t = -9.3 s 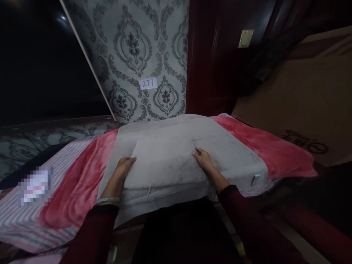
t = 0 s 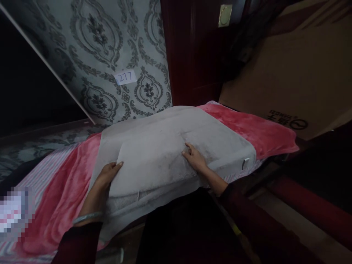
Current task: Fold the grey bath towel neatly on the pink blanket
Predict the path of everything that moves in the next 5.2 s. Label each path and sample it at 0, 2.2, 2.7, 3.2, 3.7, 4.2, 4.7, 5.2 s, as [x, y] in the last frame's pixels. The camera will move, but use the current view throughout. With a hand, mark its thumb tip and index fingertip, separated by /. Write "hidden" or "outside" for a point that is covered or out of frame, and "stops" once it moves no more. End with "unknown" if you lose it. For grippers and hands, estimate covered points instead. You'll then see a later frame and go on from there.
left hand: [126, 163]/[123, 167] [123, 154]/[123, 155] [122, 156]/[121, 158] [125, 152]/[118, 147] unknown
right hand: [182, 153]/[183, 143] [177, 142]/[178, 136] [180, 146]/[181, 136] [175, 144]/[175, 132] unknown

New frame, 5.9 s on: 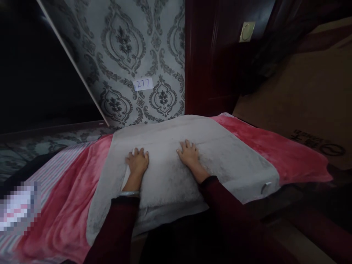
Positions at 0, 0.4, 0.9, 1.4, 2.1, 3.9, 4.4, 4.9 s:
left hand: [147, 152]/[144, 149] [138, 161]/[134, 156] [131, 166]/[129, 162] [126, 175]/[127, 161] [134, 180]/[133, 166] [137, 168]/[134, 168] [173, 170]/[169, 158] [147, 172]/[143, 161]
right hand: [178, 150]/[181, 143] [186, 153]/[191, 143] [192, 158]/[196, 148] [198, 163]/[191, 156] [195, 172]/[190, 157] [195, 157]/[193, 151] [179, 157]/[181, 147] [178, 159]/[181, 149]

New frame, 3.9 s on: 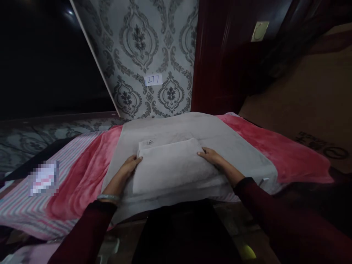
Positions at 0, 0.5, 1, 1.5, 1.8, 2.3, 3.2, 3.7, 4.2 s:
left hand: [144, 155]/[141, 156] [176, 160]/[173, 149] [153, 160]/[149, 150] [173, 164]/[171, 152] [160, 162]/[157, 152] [153, 159]/[151, 150] [154, 158]/[149, 149] [152, 157]/[146, 149] [141, 154]/[133, 153]
right hand: [197, 150]/[196, 145] [182, 149]/[185, 140] [182, 151]/[185, 143] [175, 159]/[174, 150] [182, 156]/[182, 147] [186, 149]/[188, 141] [181, 149]/[184, 141] [184, 147]/[189, 140] [191, 142]/[195, 138]

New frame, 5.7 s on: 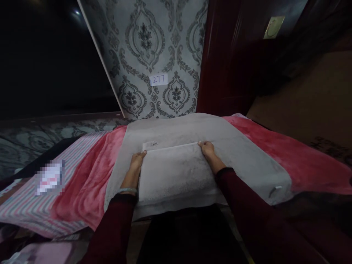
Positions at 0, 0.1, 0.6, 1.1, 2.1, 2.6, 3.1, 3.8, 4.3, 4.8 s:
folded grey bath towel: [175, 171] [176, 171] [176, 170] [177, 169] [176, 171] [176, 170] [177, 158] [173, 162] [174, 163] [176, 163]
left hand: [150, 151]/[146, 157] [150, 151]/[146, 157] [148, 151]/[147, 156] [170, 159]/[168, 147] [150, 160]/[145, 151] unknown
right hand: [198, 143]/[199, 147] [199, 143]/[199, 147] [200, 142]/[199, 146] [186, 151]/[184, 141] [199, 149]/[203, 142] [199, 145]/[200, 142] unknown

